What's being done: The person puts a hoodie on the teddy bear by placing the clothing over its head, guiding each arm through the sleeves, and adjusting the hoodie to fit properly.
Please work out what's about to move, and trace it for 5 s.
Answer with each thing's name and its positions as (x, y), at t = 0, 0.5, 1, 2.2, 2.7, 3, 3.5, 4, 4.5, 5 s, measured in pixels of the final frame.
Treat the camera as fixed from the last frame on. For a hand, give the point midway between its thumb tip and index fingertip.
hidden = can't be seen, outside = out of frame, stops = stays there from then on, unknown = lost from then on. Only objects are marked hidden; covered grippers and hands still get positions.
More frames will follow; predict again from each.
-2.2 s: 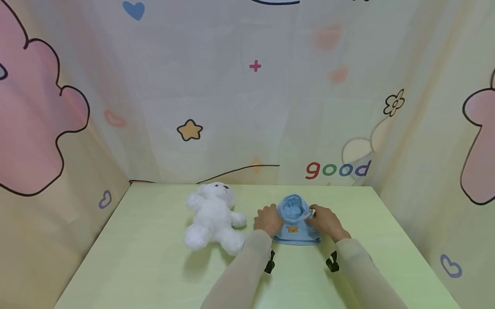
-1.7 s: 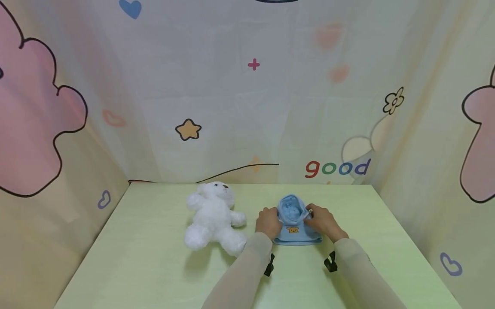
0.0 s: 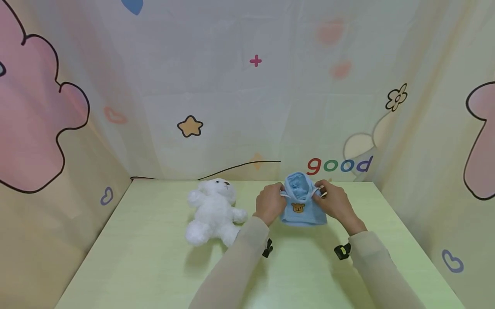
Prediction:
white teddy bear: (213, 213) (213, 213) (213, 213) (213, 213) (213, 213) (213, 213) (213, 213) (214, 220) (216, 224) (235, 227)
small light blue hoodie: (300, 203) (296, 193) (288, 180) (246, 176) (230, 186) (226, 191) (222, 197) (217, 197) (221, 198) (235, 201)
left hand: (283, 192) (278, 182) (270, 171) (233, 163) (219, 171) (215, 178) (210, 184) (205, 188) (208, 191) (222, 195)
right hand: (313, 189) (309, 180) (303, 171) (265, 167) (250, 176) (245, 181) (242, 190) (239, 194) (242, 197) (257, 197)

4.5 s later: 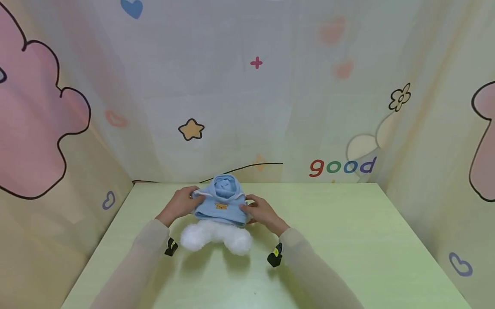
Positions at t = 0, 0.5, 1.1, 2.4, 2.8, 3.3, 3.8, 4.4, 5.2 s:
white teddy bear: (217, 230) (237, 233) (264, 235) (273, 231) stops
small light blue hoodie: (223, 201) (237, 204) (259, 205) (263, 206) (264, 209) (265, 208) (264, 208) (264, 190) (266, 177)
left hand: (209, 194) (223, 198) (243, 200) (256, 217) (257, 220) (258, 211) (254, 214) (253, 188) (261, 168)
right hand: (244, 200) (259, 200) (280, 199) (280, 208) (277, 222) (277, 214) (278, 213) (279, 187) (274, 166)

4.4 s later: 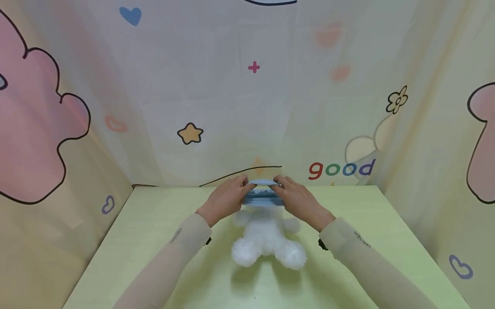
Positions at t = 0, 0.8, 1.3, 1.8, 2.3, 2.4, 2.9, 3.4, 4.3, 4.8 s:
small light blue hoodie: (263, 193) (264, 180) (264, 177) (265, 178) (266, 180) (265, 180) (266, 183) (264, 186) (265, 188) (264, 193)
left hand: (251, 190) (260, 170) (258, 169) (262, 174) (268, 186) (268, 190) (265, 196) (260, 197) (258, 201) (255, 205)
right hand: (278, 189) (272, 169) (273, 167) (274, 173) (275, 182) (276, 185) (274, 197) (271, 194) (272, 202) (273, 205)

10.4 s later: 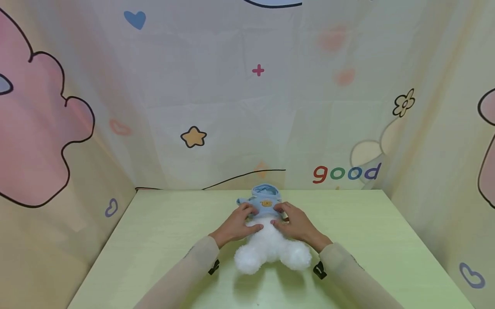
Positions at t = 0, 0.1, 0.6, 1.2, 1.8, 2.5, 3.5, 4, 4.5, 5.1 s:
left hand: (263, 216) (262, 218) (262, 218) (262, 222) (257, 217) (253, 219) (252, 219) (255, 220) (264, 214) (268, 217)
right hand: (274, 211) (273, 213) (272, 218) (272, 224) (276, 218) (280, 217) (279, 218) (280, 215) (286, 216) (279, 224)

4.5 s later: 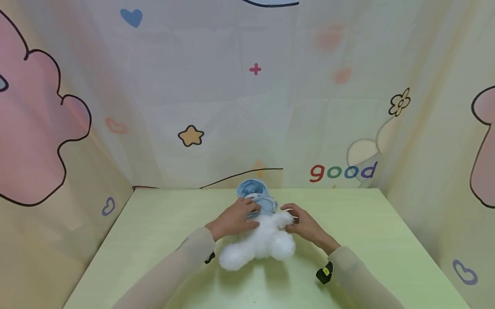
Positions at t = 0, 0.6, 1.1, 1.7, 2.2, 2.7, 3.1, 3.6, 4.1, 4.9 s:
white teddy bear: (265, 233) (265, 236) (269, 227) (259, 223) (265, 217) (256, 227) (257, 232) stops
small light blue hoodie: (259, 200) (257, 197) (262, 187) (257, 182) (253, 179) (252, 195) (255, 194) (258, 193) (257, 197) (255, 201)
left hand: (261, 212) (265, 215) (264, 205) (263, 192) (255, 192) (241, 214) (245, 196) (255, 195) (255, 200) (250, 208)
right hand: (283, 215) (276, 222) (285, 208) (273, 208) (277, 209) (270, 219) (274, 199) (268, 194) (267, 197) (264, 201)

